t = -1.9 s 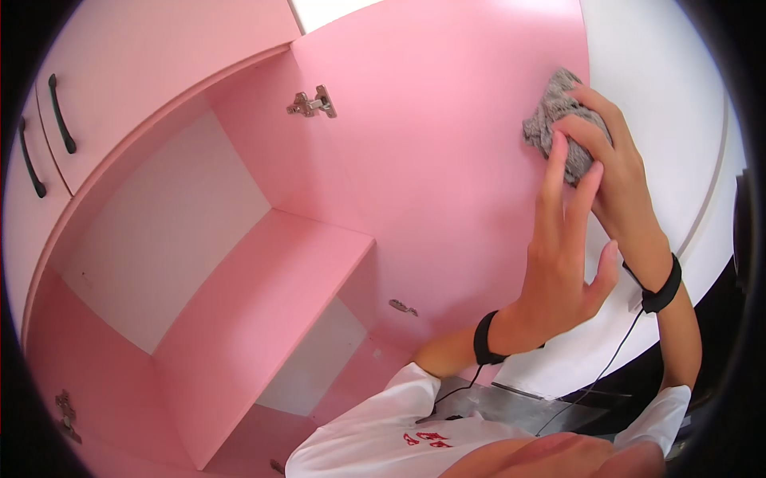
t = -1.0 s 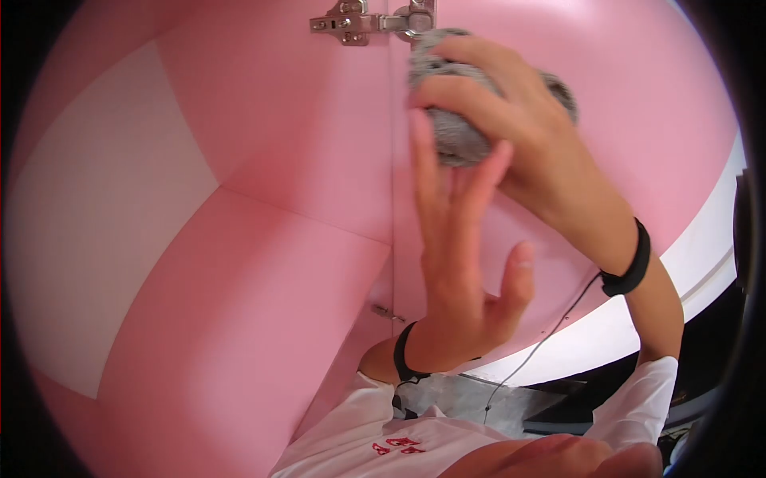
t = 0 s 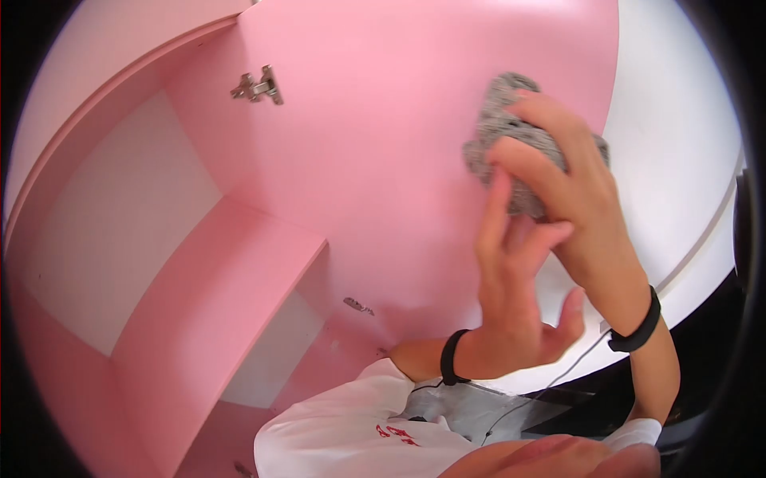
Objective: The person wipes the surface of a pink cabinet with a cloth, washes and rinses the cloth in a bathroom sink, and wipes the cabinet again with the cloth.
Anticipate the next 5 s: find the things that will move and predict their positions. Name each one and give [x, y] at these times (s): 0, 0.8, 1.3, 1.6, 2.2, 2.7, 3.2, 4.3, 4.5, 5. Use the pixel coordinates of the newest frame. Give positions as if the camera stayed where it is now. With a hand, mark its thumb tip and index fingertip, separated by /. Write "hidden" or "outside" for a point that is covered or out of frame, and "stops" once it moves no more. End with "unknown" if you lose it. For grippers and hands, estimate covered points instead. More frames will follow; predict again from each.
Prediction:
grey cloth: [522, 141] [334, 135] [285, 105] [299, 89] [656, 208] outside outside outside outside hidden
left hand: [569, 274]/[545, 207] [335, 196]/[292, 148] [297, 128]/[270, 110] [282, 137]/[260, 102] [623, 282]/[655, 211] [440, 378]/[444, 373] [406, 383]/[399, 381] outside/[550, 477] outside outside
right hand: [521, 184]/[507, 153] [356, 159]/[309, 133] [306, 124]/[279, 105] [312, 112]/[279, 93] [645, 245]/[666, 199] outside outside outside outside unknown

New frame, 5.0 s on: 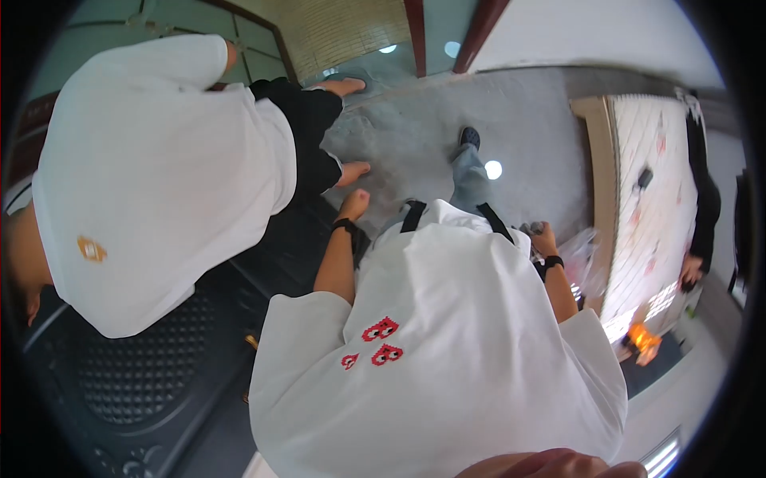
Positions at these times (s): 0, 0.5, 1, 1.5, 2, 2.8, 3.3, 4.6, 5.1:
grey cloth: [531, 232] [516, 91] [470, 43] [423, 4] outside hidden hidden hidden hidden
left hand: [367, 195]/[366, 197] [368, 136]/[367, 137] [347, 52]/[348, 59] [312, 30]/[313, 36] [243, 32]/[247, 36] unknown
right hand: [527, 237]/[537, 219] [525, 94]/[521, 73] [484, 125]/[492, 114] [448, 83]/[465, 81] outside unknown

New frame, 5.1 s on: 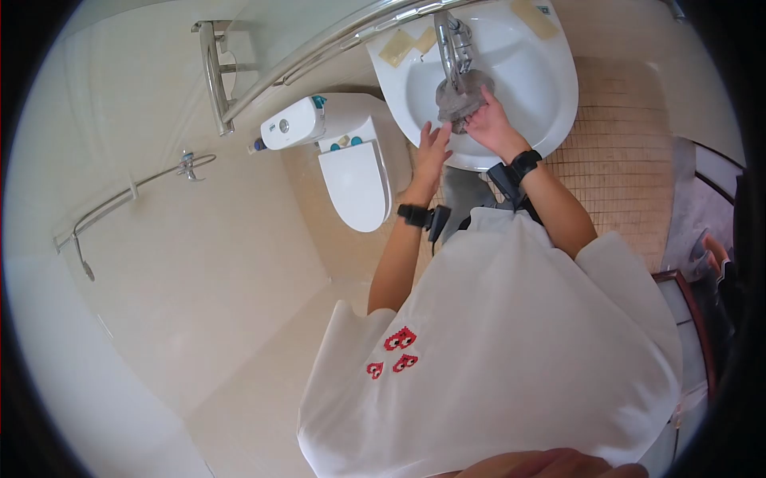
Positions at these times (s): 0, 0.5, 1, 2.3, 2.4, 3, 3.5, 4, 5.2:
grey cloth: [462, 99] [468, 95] [456, 98] [472, 112] stops
left hand: [448, 122]/[431, 118] [469, 96]/[456, 89] [468, 108]/[423, 89] [468, 120]/[454, 98] [470, 124]/[457, 95] [460, 89]/[454, 100] [468, 97]/[447, 85] [466, 91]/[452, 96] [469, 102]/[454, 95]
right hand: [479, 83]/[460, 86] [477, 85]/[477, 100] [475, 81]/[459, 82] [474, 73]/[460, 89] [464, 81]/[452, 95] [468, 77]/[466, 87] [466, 81]/[457, 94] [471, 78]/[472, 91] [466, 85]/[461, 90]

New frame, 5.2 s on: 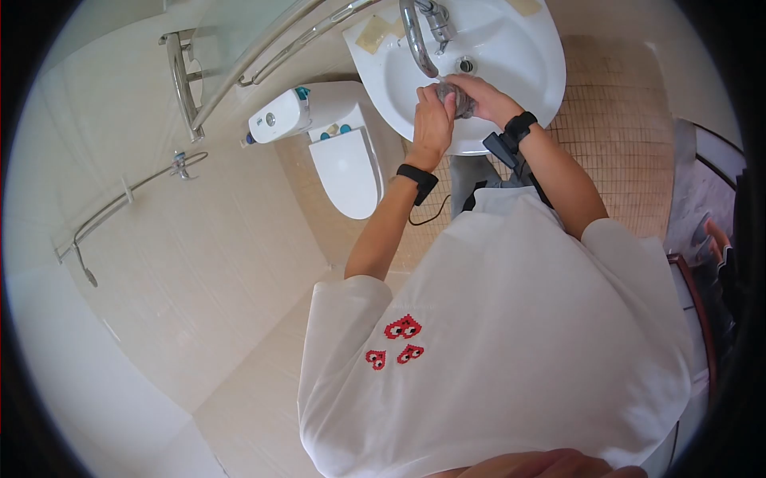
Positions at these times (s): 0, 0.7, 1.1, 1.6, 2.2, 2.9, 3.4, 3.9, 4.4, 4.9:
grey cloth: [455, 99] [452, 95] [453, 91] [449, 88] [435, 89] [444, 85] [474, 80] [490, 87] [495, 80] [503, 69]
left hand: [450, 90]/[433, 83] [439, 77]/[426, 78] [436, 76]/[431, 75] [448, 81]/[426, 73] [435, 77]/[422, 78] [437, 79]/[427, 72] [485, 81]/[452, 64] [506, 86]/[482, 64] [503, 70]/[466, 49] [516, 74]/[525, 63]
right hand: [445, 71]/[441, 77] [450, 71]/[444, 77] [444, 63]/[439, 68] [441, 67]/[441, 74] [440, 62]/[439, 68] [442, 63]/[444, 66] [476, 51]/[464, 59] [488, 60]/[477, 69] [510, 52]/[490, 54] [499, 34]/[478, 39]

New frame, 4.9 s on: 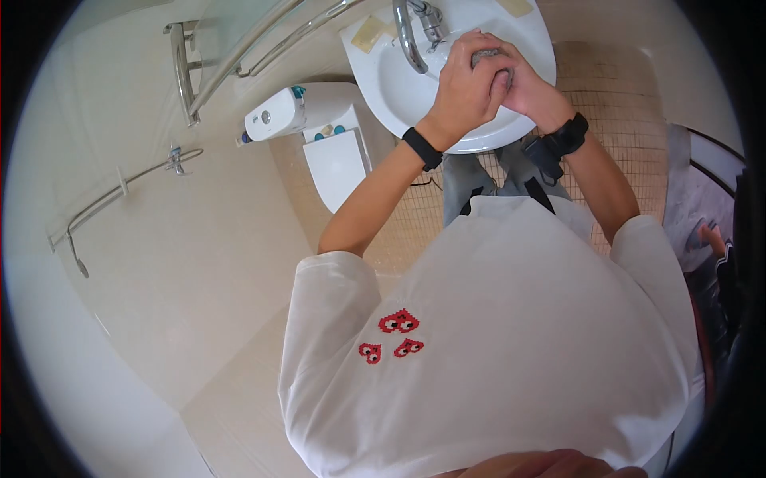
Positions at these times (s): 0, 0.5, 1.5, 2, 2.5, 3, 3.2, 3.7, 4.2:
grey cloth: [491, 65] [506, 45] [546, 47] [570, 295] [583, 304] [629, 314] [620, 315] [702, 288] hidden
left hand: [502, 68]/[510, 57] [430, 58]/[428, 34] [434, 39]/[444, 32] [409, 75]/[405, 61] [588, 161]/[584, 154] [621, 151]/[618, 146] [687, 156]/[680, 150] unknown
right hand: [488, 32]/[467, 38] [508, 27]/[487, 20] [560, 43]/[536, 31] [568, 293]/[572, 297] [593, 310]/[588, 310] [639, 322]/[631, 319] [629, 324]/[619, 320] [701, 297]/[700, 288] unknown

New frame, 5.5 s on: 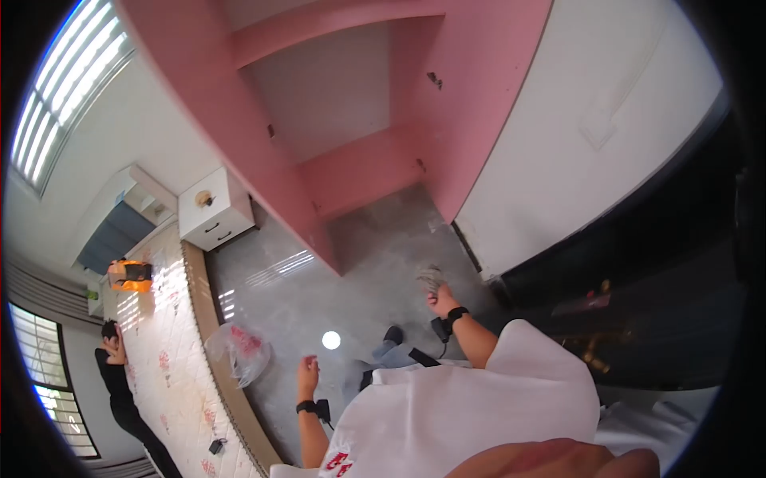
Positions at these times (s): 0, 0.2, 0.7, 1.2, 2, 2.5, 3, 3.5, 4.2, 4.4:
grey cloth: [430, 281] [433, 246] [489, 165] [508, 99] outside outside outside outside outside outside
left hand: [313, 358]/[313, 353] [346, 289]/[346, 282] [465, 167]/[463, 148] [500, 84]/[509, 79] outside outside outside outside outside outside
right hand: [437, 278]/[428, 280] [446, 247]/[436, 248] [508, 166]/[496, 162] [523, 109]/[520, 110] outside outside outside outside outside outside

